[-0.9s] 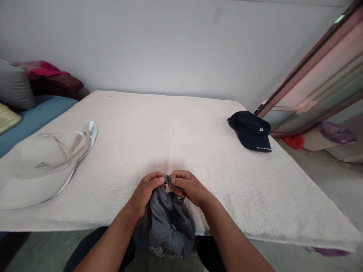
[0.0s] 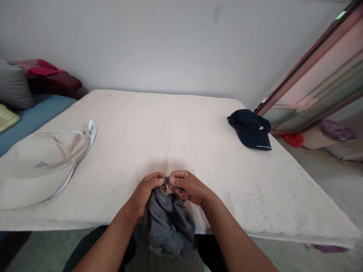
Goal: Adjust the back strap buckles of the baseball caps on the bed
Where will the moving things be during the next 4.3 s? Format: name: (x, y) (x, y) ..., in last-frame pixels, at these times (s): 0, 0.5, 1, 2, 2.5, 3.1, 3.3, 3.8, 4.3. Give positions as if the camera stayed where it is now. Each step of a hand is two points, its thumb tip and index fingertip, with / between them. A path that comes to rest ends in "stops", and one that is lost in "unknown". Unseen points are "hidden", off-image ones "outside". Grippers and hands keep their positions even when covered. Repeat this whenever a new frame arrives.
left hand: (165, 180)/(165, 179) (167, 182)/(165, 179) (168, 183)/(166, 182) (167, 183)/(166, 182) (167, 185)/(165, 182) (165, 183)/(162, 183) (165, 183)/(160, 184) (169, 184)/(167, 183) (170, 185)/(172, 182)
right hand: (170, 179)/(174, 186) (170, 180)/(173, 188) (169, 182)/(172, 188) (167, 183)/(171, 188) (167, 182)/(170, 187) (167, 187)/(164, 180) (169, 184)/(166, 178) (171, 187)/(172, 184) (173, 182)/(176, 177)

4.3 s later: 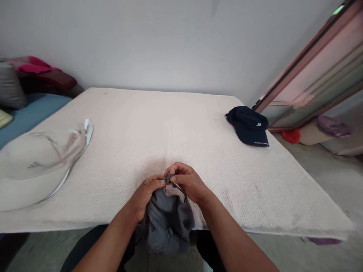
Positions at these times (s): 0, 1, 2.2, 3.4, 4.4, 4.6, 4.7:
left hand: (167, 183)/(170, 181) (170, 186)/(168, 186) (174, 190)/(172, 189) (170, 187)/(168, 185) (172, 187)/(169, 182) (171, 184)/(170, 180) (171, 184)/(169, 180)
right hand: (171, 181)/(174, 175) (172, 183)/(173, 182) (174, 188)/(173, 187) (171, 185)/(171, 181) (173, 183)/(174, 182) (172, 182)/(174, 182) (172, 180)/(175, 181)

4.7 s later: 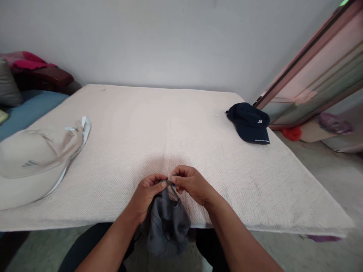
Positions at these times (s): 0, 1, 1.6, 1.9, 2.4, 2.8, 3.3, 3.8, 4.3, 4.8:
gray baseball cap with white lettering: (168, 222) (171, 213) (171, 214) (172, 215) (174, 216) (173, 216) stops
left hand: (169, 183)/(167, 178) (173, 164)/(173, 162) (173, 164)/(174, 167) (174, 165)/(171, 167) (177, 170)/(175, 173) (177, 172)/(175, 174) (178, 173)/(175, 174) (176, 173)/(173, 173) (175, 172)/(173, 173) (173, 172)/(171, 175)
right hand: (170, 178)/(173, 179) (179, 159)/(176, 157) (181, 158)/(182, 155) (177, 162)/(178, 162) (177, 170)/(177, 165) (177, 172)/(177, 168) (177, 172)/(179, 172) (177, 172)/(178, 173) (176, 171)/(176, 171) (173, 171)/(172, 172)

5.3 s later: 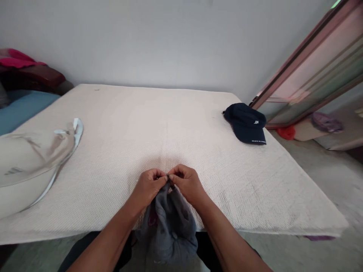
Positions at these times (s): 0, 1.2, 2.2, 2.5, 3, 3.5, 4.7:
right hand: (171, 176)/(170, 177) (171, 187)/(170, 181) (170, 187)/(170, 181) (171, 186)/(173, 179) (171, 184)/(171, 178) (169, 185)/(169, 180) (170, 187)/(171, 181)

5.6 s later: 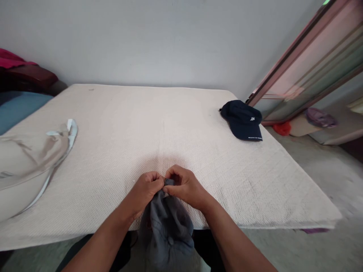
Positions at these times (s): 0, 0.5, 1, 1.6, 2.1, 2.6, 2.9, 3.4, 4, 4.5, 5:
gray baseball cap with white lettering: (168, 234) (168, 233) (169, 232) (168, 234) (169, 234) (170, 234) (171, 234) (173, 234) (173, 232) (150, 204) (154, 207)
left hand: (165, 184)/(162, 187) (167, 183)/(164, 181) (169, 182)/(166, 182) (166, 186)/(164, 186) (166, 184)/(164, 187) (168, 185)/(164, 189) (164, 181)/(165, 183) (159, 181)/(161, 183) (169, 183)/(171, 185) (130, 156)/(134, 155) (143, 159)/(155, 166)
right hand: (166, 189)/(167, 182) (166, 186)/(167, 180) (168, 177)/(174, 180) (166, 180)/(174, 182) (170, 188)/(164, 182) (169, 192)/(170, 185) (169, 189)/(171, 182) (169, 187)/(172, 181) (167, 192)/(167, 182) (182, 170)/(181, 170) (180, 169)/(171, 166)

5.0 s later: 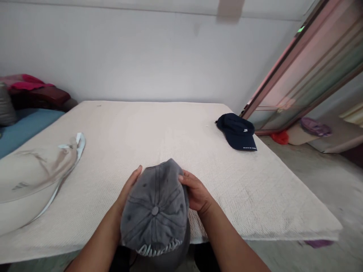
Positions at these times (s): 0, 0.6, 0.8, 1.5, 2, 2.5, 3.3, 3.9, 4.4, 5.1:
gray baseball cap with white lettering: (155, 215) (148, 189) (150, 179) (213, 131) stops
beige baseball cap: (27, 187) (27, 187) (27, 187) (27, 187) (27, 187) (27, 187) outside (156, 192) (151, 216) (160, 227)
left hand: (146, 170)/(156, 176) (121, 164)/(125, 156) (121, 162)/(127, 154) (149, 168)/(153, 165) (134, 170)/(132, 169) (14, 235)/(8, 236) outside (141, 224)/(141, 213) (129, 179)/(139, 182) (160, 194)/(164, 192)
right hand: (178, 178)/(171, 175) (184, 190)/(176, 186) (189, 183)/(184, 180) (229, 139)/(226, 139) (218, 158)/(221, 156) (178, 177)/(180, 174) (165, 176)/(165, 174) (182, 156)/(173, 157) (177, 212)/(165, 201) (177, 169)/(174, 172)

